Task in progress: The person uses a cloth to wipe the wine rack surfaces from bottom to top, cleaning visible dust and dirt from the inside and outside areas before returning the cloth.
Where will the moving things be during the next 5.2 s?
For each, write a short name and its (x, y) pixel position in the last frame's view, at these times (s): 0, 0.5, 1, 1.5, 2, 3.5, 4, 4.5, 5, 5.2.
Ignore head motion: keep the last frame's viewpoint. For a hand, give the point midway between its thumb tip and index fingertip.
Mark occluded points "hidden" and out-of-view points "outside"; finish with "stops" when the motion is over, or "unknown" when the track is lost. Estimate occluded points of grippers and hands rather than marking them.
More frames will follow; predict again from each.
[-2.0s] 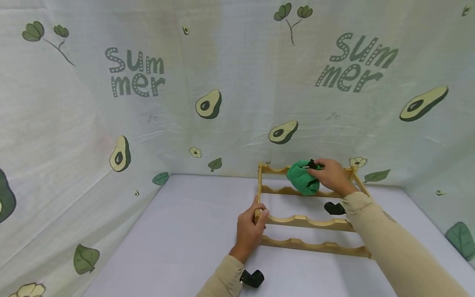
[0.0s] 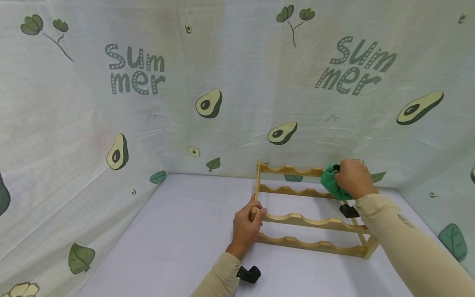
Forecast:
green cleaning cloth: (334, 181) (326, 182) (307, 179) (300, 178) (295, 177) (271, 170) (275, 158) (294, 159) (321, 168) (335, 171)
right hand: (349, 176) (334, 172) (316, 169) (309, 169) (302, 169) (281, 164) (287, 153) (308, 152) (338, 166) (353, 171)

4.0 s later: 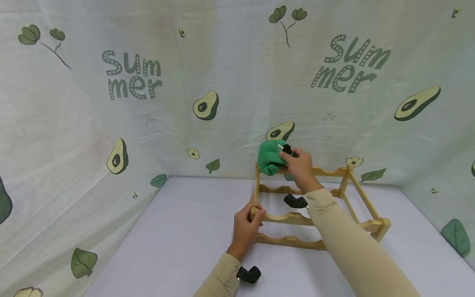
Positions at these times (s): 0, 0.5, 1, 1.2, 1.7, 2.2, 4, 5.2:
green cleaning cloth: (272, 158) (291, 159) (318, 167) (332, 170) (367, 177) (391, 182) (411, 236) hidden
right hand: (284, 152) (305, 152) (335, 165) (349, 169) (386, 180) (415, 186) (446, 243) unknown

